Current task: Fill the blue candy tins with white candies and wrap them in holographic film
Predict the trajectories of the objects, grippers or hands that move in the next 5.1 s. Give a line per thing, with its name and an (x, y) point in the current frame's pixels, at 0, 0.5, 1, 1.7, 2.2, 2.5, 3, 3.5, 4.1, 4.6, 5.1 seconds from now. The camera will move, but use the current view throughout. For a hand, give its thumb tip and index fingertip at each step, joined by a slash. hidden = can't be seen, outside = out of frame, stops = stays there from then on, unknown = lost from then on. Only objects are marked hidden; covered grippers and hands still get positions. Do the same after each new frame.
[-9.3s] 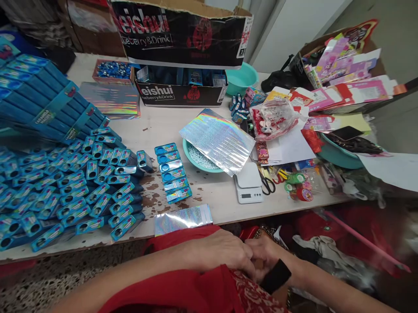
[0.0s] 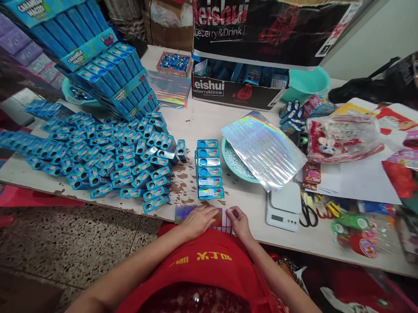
holographic film strip: hidden hidden (221, 230) (203, 194) (203, 171) (207, 172) stops
holographic film strip: hidden hidden hidden hidden hidden hidden hidden hidden hidden (219, 221) (198, 173)
left hand: (214, 218)/(219, 211) (217, 219)/(217, 219) (224, 214)/(227, 221) (202, 193)/(200, 197) (195, 169)/(197, 169) (194, 171)/(197, 168) (186, 191)/(193, 185) (208, 209)/(209, 209) (208, 204)/(208, 209) (197, 209)/(203, 210) (197, 171)/(197, 172)
right hand: (227, 209)/(229, 212) (226, 206)/(228, 211) (227, 223)/(229, 207) (210, 190)/(211, 193) (211, 169)/(210, 174) (216, 168)/(222, 167) (230, 171)/(230, 169) (227, 209)/(225, 204) (217, 219)/(212, 212) (226, 219)/(228, 224) (209, 169)/(210, 174)

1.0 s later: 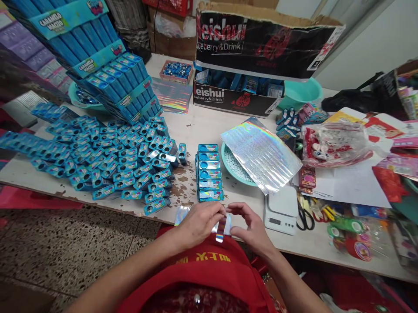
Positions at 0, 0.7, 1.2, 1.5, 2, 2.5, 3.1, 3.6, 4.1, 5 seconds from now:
holographic film strip: (221, 230) (204, 195) (203, 173) (207, 175) stops
holographic film strip: hidden hidden hidden hidden hidden hidden hidden (219, 221) (200, 174) (207, 163)
left hand: (224, 214)/(226, 221) (203, 195)/(201, 199) (196, 172)/(198, 172) (195, 173)/(197, 171) (186, 193)/(194, 188) (208, 211)/(209, 212) (208, 207)/(207, 211) (198, 211)/(203, 212) (198, 173)/(198, 174) (192, 182)/(199, 172)
right hand: (226, 223)/(228, 208) (211, 191)/(212, 194) (212, 172)/(211, 176) (216, 171)/(222, 170) (229, 174)/(229, 172) (226, 211)/(224, 207) (217, 222)/(212, 215) (226, 220)/(228, 224) (209, 172)/(211, 176) (212, 159)/(219, 159)

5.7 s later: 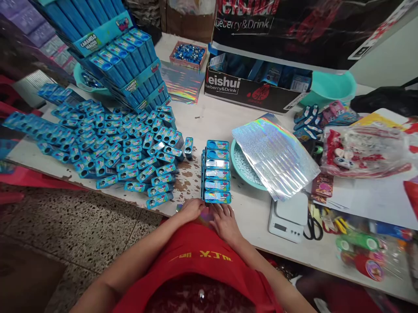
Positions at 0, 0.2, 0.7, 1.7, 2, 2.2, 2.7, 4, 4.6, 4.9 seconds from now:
holographic film strip: hidden hidden (219, 229) (211, 152) (212, 153) (216, 154) stops
holographic film strip: hidden hidden hidden hidden hidden hidden hidden (211, 187) (212, 142) (215, 144)
left hand: (203, 206)/(203, 209) (204, 205)/(204, 206) (197, 208)/(201, 211) (203, 152)/(206, 149) (199, 163)/(206, 150) (193, 177)/(199, 172) (199, 204)/(200, 206) (206, 187)/(206, 192) (205, 141)/(206, 140) (202, 145)/(200, 139)
right hand: (212, 220)/(208, 207) (214, 223)/(211, 216) (226, 229)/(229, 234) (221, 153)/(221, 151) (219, 151)/(229, 147) (227, 150)/(232, 146) (210, 214)/(209, 206) (217, 184)/(222, 189) (217, 141)/(220, 142) (221, 138)/(229, 132)

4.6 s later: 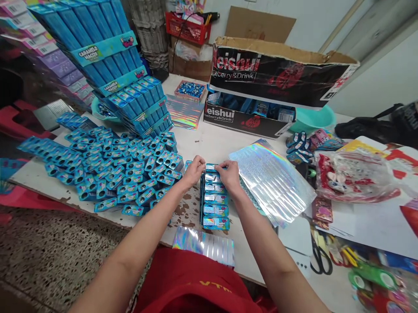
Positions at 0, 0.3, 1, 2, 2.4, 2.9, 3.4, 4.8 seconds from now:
row of blue candy tins: (216, 197) (216, 197) (214, 193) (208, 144) stops
holographic film strip: (216, 198) (216, 198) (214, 194) (208, 144) stops
holographic film strip: (215, 188) (215, 188) (214, 182) (209, 138) stops
holographic film strip: (214, 178) (214, 178) (213, 173) (209, 133) stops
holographic film strip: (211, 167) (214, 169) (213, 162) (210, 129) stops
holographic film strip: hidden hidden hidden hidden hidden hidden (197, 251) (209, 221)
left hand: (205, 165)/(206, 165) (202, 169)/(200, 164) (207, 184)/(202, 176) (197, 203)/(197, 214) (195, 235)/(196, 233) (196, 232)/(198, 233) (194, 228)/(197, 232) (195, 235)/(202, 220)
right hand: (216, 165)/(219, 166) (220, 164)/(227, 157) (225, 184)/(219, 175) (242, 189)/(243, 187) (211, 244)/(208, 234) (205, 250)/(200, 239) (201, 248)/(203, 253) (214, 217)/(223, 215)

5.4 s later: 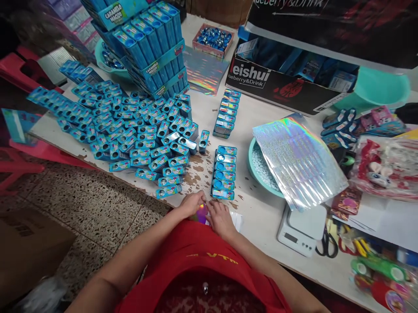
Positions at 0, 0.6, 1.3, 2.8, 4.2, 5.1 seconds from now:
holographic film strip: hidden (206, 216) (220, 183) stops
holographic film strip: hidden hidden hidden (204, 210) (224, 175) (224, 175)
right hand: (207, 215)/(204, 203) (209, 212)/(209, 216) (227, 182)/(229, 184) (203, 210)/(203, 213) (232, 179)/(238, 177) (197, 217)/(196, 205)

